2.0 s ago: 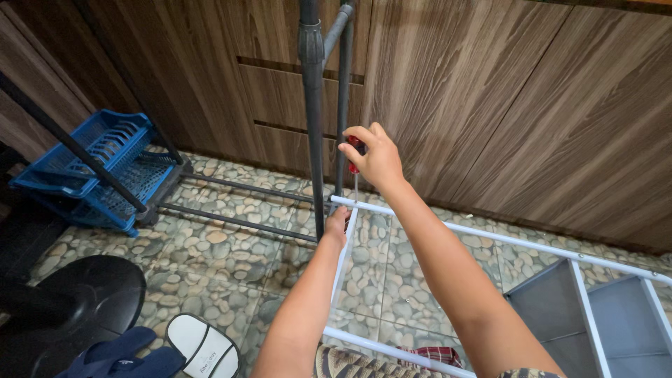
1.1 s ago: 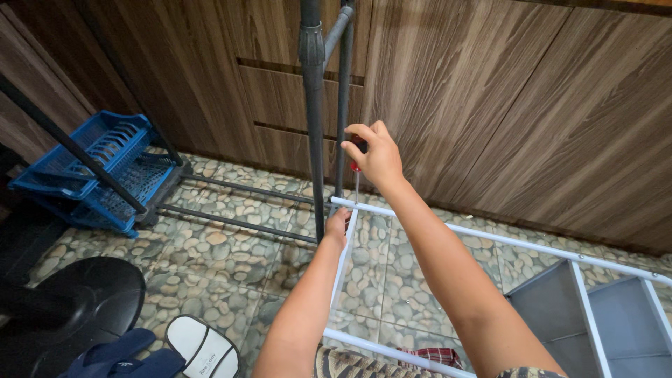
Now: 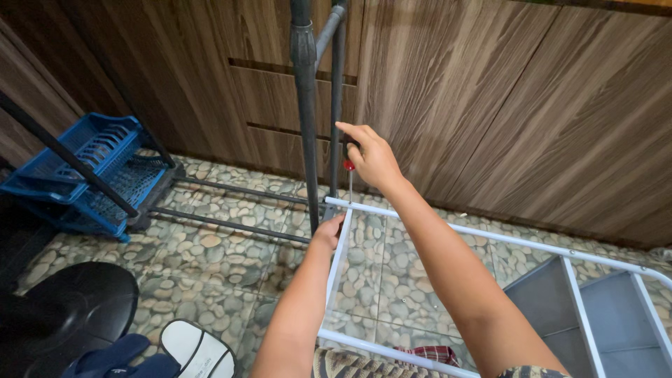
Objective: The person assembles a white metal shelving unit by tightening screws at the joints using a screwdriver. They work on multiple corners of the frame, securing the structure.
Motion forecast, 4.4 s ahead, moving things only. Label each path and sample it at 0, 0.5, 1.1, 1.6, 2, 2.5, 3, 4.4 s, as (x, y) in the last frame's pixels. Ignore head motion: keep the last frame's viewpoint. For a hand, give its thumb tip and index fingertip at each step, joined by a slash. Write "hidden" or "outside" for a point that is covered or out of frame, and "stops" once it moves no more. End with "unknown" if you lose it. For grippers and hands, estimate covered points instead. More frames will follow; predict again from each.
right hand: (352, 147)/(340, 124) (343, 152)/(348, 130) (342, 145)/(344, 125) (346, 147)/(358, 125) (349, 148)/(341, 116) (335, 155)/(328, 127) (341, 157)/(347, 123) (346, 150)/(352, 138)

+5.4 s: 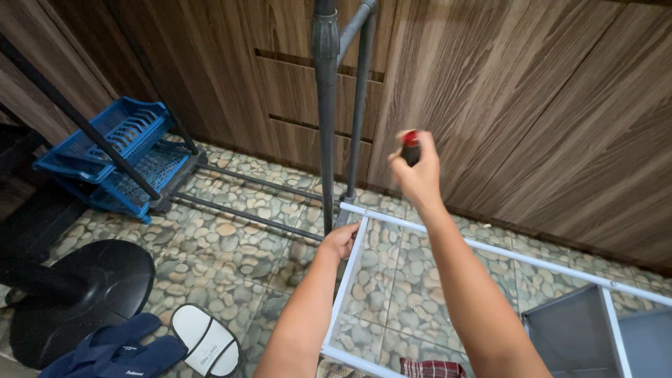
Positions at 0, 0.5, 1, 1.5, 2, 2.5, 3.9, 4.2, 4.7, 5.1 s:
red and black screwdriver: (408, 160) (379, 214) (380, 236) (382, 220) (380, 212) stops
left hand: (363, 218)/(370, 222) (364, 216)/(368, 220) (353, 214)/(361, 219) (352, 214)/(357, 216) (353, 214)/(361, 214) (355, 214)/(362, 217) (369, 214)/(370, 221) stops
right hand: (396, 161)/(402, 142) (372, 221)/(377, 207) (370, 242)/(375, 232) (377, 226)/(380, 204) (375, 226)/(373, 209) (374, 225)/(372, 210) (376, 226)/(373, 211) (376, 226)/(374, 213) (376, 224)/(376, 211) (376, 221)/(376, 207)

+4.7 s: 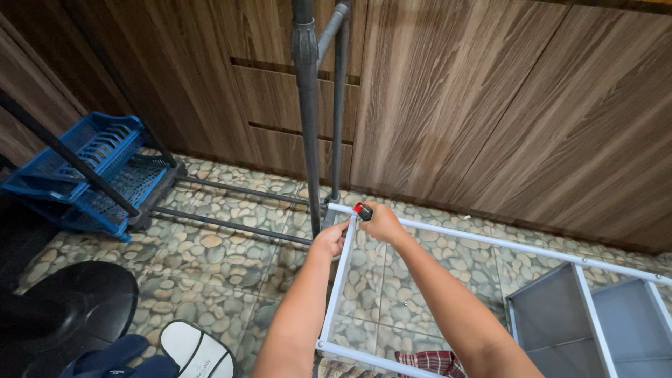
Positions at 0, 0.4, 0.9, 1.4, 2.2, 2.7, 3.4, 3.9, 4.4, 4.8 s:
red and black screwdriver: (365, 213) (364, 211) (361, 208) (360, 204) (359, 205) (360, 207) (398, 157) (381, 172) stops
right hand: (361, 224)/(360, 212) (361, 221)/(360, 208) (360, 214)/(360, 207) (356, 214)/(361, 205) (355, 213)/(357, 205) (356, 214)/(358, 207) (380, 150)/(386, 144) (366, 158)/(373, 157) (362, 159)/(370, 158) (360, 162)/(369, 160)

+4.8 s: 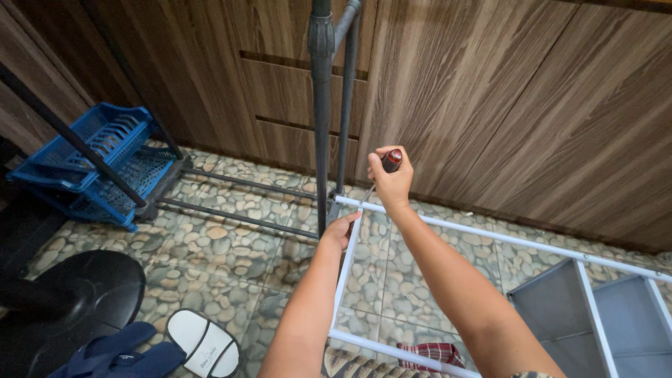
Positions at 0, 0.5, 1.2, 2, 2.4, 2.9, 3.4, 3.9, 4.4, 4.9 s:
red and black screwdriver: (386, 168) (375, 164) (372, 165) (360, 166) (360, 159) (364, 160) (366, 164) stops
right hand: (371, 156)/(379, 154) (371, 157)/(373, 145) (352, 160)/(377, 123) (355, 152)/(348, 131) (369, 173)/(350, 162) (357, 169)/(360, 126) (359, 149)/(368, 133) (365, 143)/(374, 131) (366, 146)/(380, 135) (359, 150)/(371, 138)

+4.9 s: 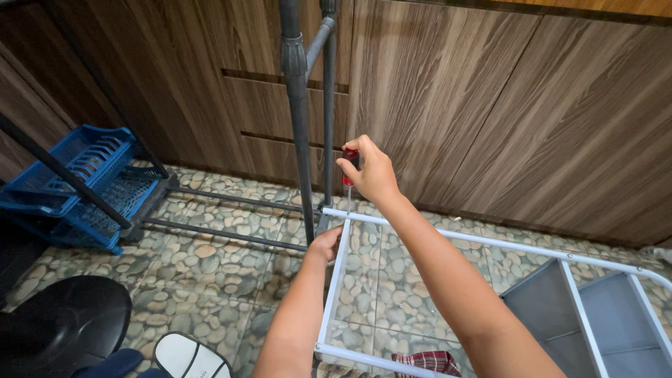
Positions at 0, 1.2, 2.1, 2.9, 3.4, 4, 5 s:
red and black screwdriver: (349, 175) (350, 176) (358, 165) (356, 171) (359, 169) (358, 169) (352, 168)
left hand: (349, 222)/(354, 229) (334, 212)/(341, 214) (338, 213)/(349, 215) (349, 216)/(352, 217) (349, 215)/(346, 216) (347, 217)/(341, 226) (348, 216)/(339, 212)
right hand: (339, 161)/(350, 148) (341, 162)/(351, 150) (354, 157)/(362, 132) (353, 162)/(357, 138) (355, 162)/(358, 139) (355, 163)/(358, 141) (342, 159)/(343, 133)

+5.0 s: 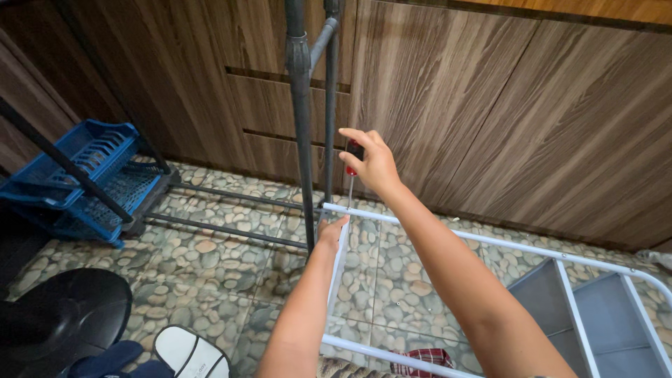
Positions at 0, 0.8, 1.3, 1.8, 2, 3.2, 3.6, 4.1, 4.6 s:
red and black screwdriver: (353, 166) (353, 158) (359, 160) (357, 163) (360, 165) (355, 169) (359, 170) (356, 179) (360, 172)
right hand: (344, 157)/(345, 131) (342, 152)/(348, 127) (347, 147)/(354, 128) (353, 147)/(351, 131) (353, 149)/(351, 134) (347, 155)/(344, 137) (352, 155)/(348, 138) (345, 167)/(344, 151) (354, 158)/(352, 129)

